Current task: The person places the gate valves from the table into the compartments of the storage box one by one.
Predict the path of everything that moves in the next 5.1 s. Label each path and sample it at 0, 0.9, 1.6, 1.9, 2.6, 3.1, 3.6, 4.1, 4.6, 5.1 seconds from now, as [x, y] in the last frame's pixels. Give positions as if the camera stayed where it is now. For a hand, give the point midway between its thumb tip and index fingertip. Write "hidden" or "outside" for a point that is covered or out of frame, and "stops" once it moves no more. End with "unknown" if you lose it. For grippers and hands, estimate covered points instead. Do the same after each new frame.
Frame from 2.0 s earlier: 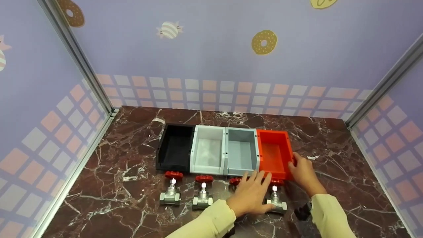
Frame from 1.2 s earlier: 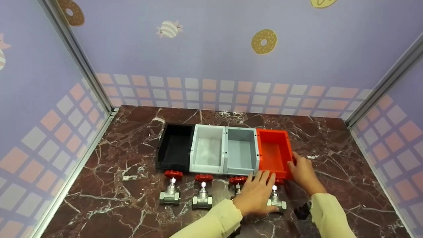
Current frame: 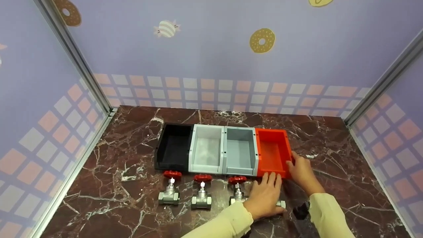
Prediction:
metal gate valve with red handwheel: [276, 199] [276, 199] [276, 199] [276, 199] [276, 199] [275, 200] [276, 197] [276, 194] [275, 190] [275, 185]
left hand: [280, 189] [283, 191] [281, 192] [279, 191] [278, 191] [278, 193] [279, 190] [280, 189] [279, 184] [278, 180]

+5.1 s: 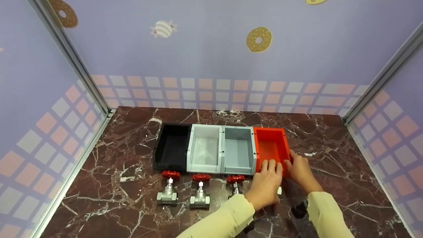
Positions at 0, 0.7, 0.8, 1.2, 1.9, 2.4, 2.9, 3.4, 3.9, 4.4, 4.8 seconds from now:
metal gate valve with red handwheel: [272, 184] [271, 176] [271, 175] [271, 171] [273, 169] [273, 168] [274, 165] stops
left hand: [276, 179] [276, 171] [276, 170] [276, 168] [277, 165] [278, 163] [278, 161] stops

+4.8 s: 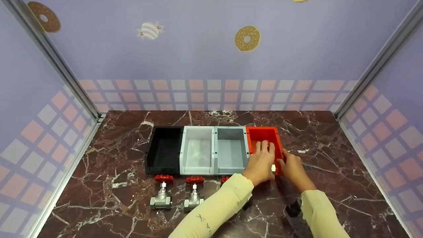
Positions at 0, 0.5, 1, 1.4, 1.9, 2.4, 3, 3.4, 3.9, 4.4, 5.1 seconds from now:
metal gate valve with red handwheel: [266, 161] [266, 159] [266, 157] [266, 155] [266, 153] [266, 152] [265, 152] [265, 152] [265, 153] hidden hidden
left hand: [271, 157] [270, 154] [270, 152] [269, 150] [269, 148] stops

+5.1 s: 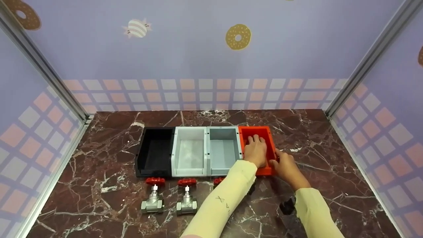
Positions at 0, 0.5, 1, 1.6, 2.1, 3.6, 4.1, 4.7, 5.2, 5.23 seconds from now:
left hand: [260, 146] [261, 145] [261, 144] [261, 145] [255, 148] [234, 162] [228, 168] [225, 179] [227, 184] [227, 185]
right hand: [269, 152] [269, 152] [269, 153] [270, 151] [271, 148] [255, 145] [247, 146] [239, 147] stops

